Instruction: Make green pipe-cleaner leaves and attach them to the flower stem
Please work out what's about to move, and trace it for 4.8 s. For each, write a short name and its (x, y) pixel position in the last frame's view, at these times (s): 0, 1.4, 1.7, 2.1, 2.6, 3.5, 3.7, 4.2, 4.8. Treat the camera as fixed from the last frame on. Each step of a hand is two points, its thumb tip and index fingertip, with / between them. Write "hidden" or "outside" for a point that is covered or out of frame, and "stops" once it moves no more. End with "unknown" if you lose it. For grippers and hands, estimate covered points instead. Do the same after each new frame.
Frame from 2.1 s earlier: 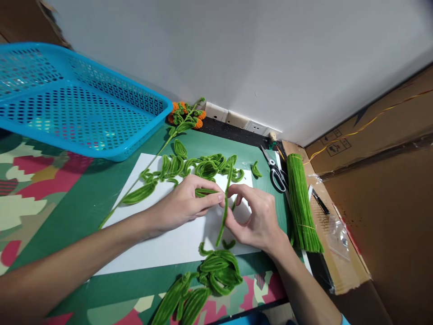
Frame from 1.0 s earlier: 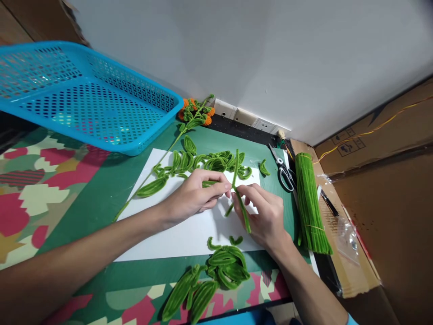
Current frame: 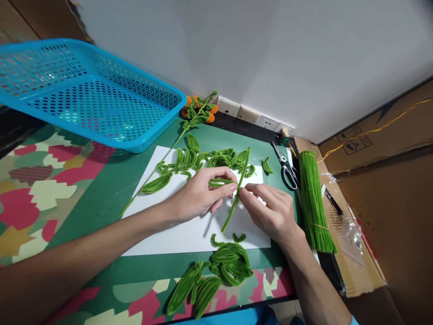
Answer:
green pipe-cleaner leaf with loose ends: (227, 184) (229, 186) (227, 187) (228, 187) (230, 189) (227, 187) (226, 187) (225, 189) (241, 189)
left hand: (240, 186)/(235, 190) (240, 188)/(241, 187) (240, 190)/(240, 192) (242, 190)/(242, 191) (243, 193)/(239, 192) (240, 193)/(240, 195) (241, 195)/(237, 197) (240, 194)/(238, 200) (235, 191)/(241, 193)
right hand: (245, 194)/(239, 195) (248, 192)/(240, 185) (246, 191)/(239, 184) (247, 190)/(245, 189) (247, 193)/(239, 193) (248, 196)/(240, 198) (246, 196)/(238, 197) (247, 194)/(238, 198) (243, 191)/(243, 198)

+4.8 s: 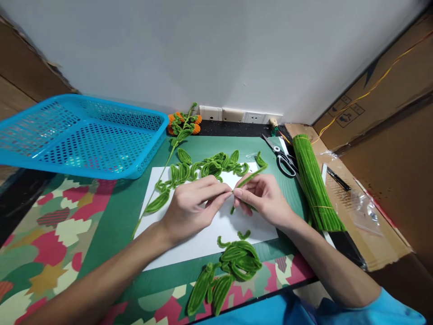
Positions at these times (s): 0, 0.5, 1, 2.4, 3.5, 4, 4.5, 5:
green pipe-cleaner leaf with loose ends: (231, 191) (224, 195) (221, 196) (217, 199) (218, 200) (231, 202) (223, 195) (224, 190)
left hand: (226, 195)/(233, 194) (238, 199)/(234, 204) (232, 197)/(232, 199) (228, 196)/(233, 200) (227, 197)/(232, 202) (226, 207)/(235, 210) (232, 194)/(232, 197) (232, 189)/(224, 195)
right hand: (233, 193)/(236, 199) (240, 199)/(237, 204) (240, 197)/(232, 199) (245, 193)/(238, 191) (245, 195)/(235, 196) (239, 201)/(234, 207) (234, 197)/(242, 201) (234, 190)/(241, 201)

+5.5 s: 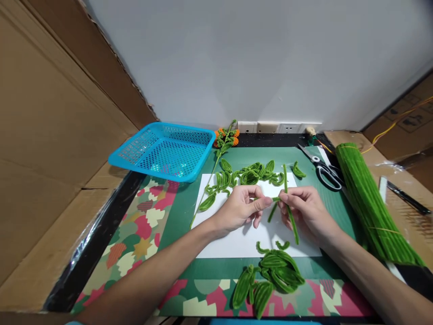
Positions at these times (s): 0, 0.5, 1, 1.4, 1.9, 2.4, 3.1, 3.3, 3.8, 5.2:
green pipe-cleaner leaf with loose ends: (268, 199) (263, 187) (267, 195) (265, 192) (264, 195) (263, 188) (263, 185) (264, 185) (273, 191) (276, 198)
left hand: (277, 200)/(263, 208) (270, 188)/(264, 194) (274, 201)/(265, 205) (269, 193)/(264, 199) (274, 198)/(267, 200) (273, 196)/(268, 193) (267, 186)/(265, 199) (264, 187)/(258, 201) (275, 200)/(269, 203) (280, 206)/(272, 210)
right hand: (277, 197)/(284, 212) (274, 195)/(277, 208) (279, 192)/(280, 209) (275, 198)/(284, 219) (275, 196)/(281, 215) (276, 188)/(280, 205) (277, 186)/(274, 195) (270, 196)/(267, 206) (262, 209)/(266, 222) (275, 196)/(274, 202)

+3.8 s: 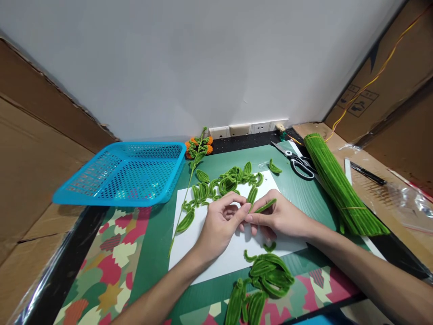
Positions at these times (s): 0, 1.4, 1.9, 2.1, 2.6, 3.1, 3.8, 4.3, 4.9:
green pipe-cleaner leaf with loose ends: (251, 199) (254, 206) (257, 208) (257, 208) (256, 210) (255, 207) (250, 195) (248, 197) (247, 198)
left hand: (254, 207)/(250, 211) (260, 213)/(254, 218) (266, 219)/(253, 223) (267, 217)/(251, 224) (265, 220)/(251, 228) (264, 216)/(258, 223) (250, 199)/(244, 200) (249, 199)/(243, 204) (245, 195)/(242, 199)
right hand: (241, 221)/(250, 233) (251, 205)/(253, 210) (254, 191)/(261, 209) (252, 191)/(261, 209) (252, 194)/(261, 210) (249, 198)/(257, 213) (253, 195)/(253, 189) (250, 197)/(255, 204) (251, 195)/(254, 201)

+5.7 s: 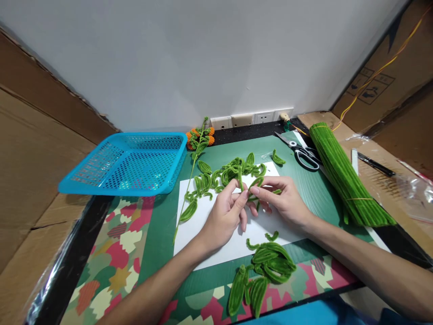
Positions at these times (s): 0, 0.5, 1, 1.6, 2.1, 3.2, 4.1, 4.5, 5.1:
green pipe-cleaner leaf with loose ends: (252, 189) (247, 182) (252, 185) (246, 189) (246, 189) (250, 200) (248, 198) (246, 197) (247, 195)
left hand: (252, 191)/(247, 198) (246, 183)/(242, 191) (253, 191)/(252, 194) (247, 188)/(245, 194) (246, 187)/(245, 195) (257, 197)/(249, 212) (252, 192)/(250, 201) (249, 189)/(246, 199) (251, 189)/(246, 199)
right hand: (249, 189)/(252, 201) (251, 191)/(251, 181) (256, 180)/(255, 176) (248, 190)/(244, 190) (250, 191)/(244, 192) (249, 196)/(251, 192) (248, 194)/(251, 186) (247, 195)/(251, 194) (248, 192)/(253, 189)

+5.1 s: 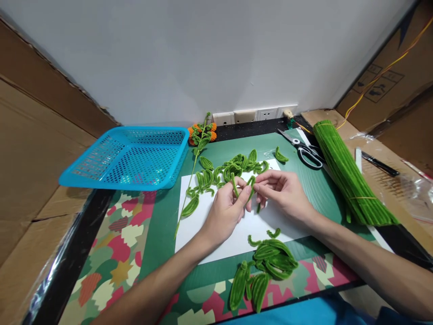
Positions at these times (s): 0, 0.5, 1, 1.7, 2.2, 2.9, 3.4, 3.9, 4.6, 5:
left hand: (253, 185)/(249, 196) (256, 188)/(248, 197) (255, 187)/(248, 197) (251, 189)/(243, 201) (252, 188)/(245, 198) (257, 188)/(247, 195) (257, 190)/(248, 197) (258, 188)/(250, 197) (254, 186)/(247, 195) (262, 195)/(249, 203)
right hand: (251, 188)/(255, 185) (253, 186)/(255, 182) (255, 187)/(256, 181) (255, 192)/(255, 188) (255, 191)/(255, 187) (258, 193)/(259, 197) (257, 193)/(257, 199) (256, 188)/(259, 192) (254, 192)/(256, 190) (258, 197)/(260, 200)

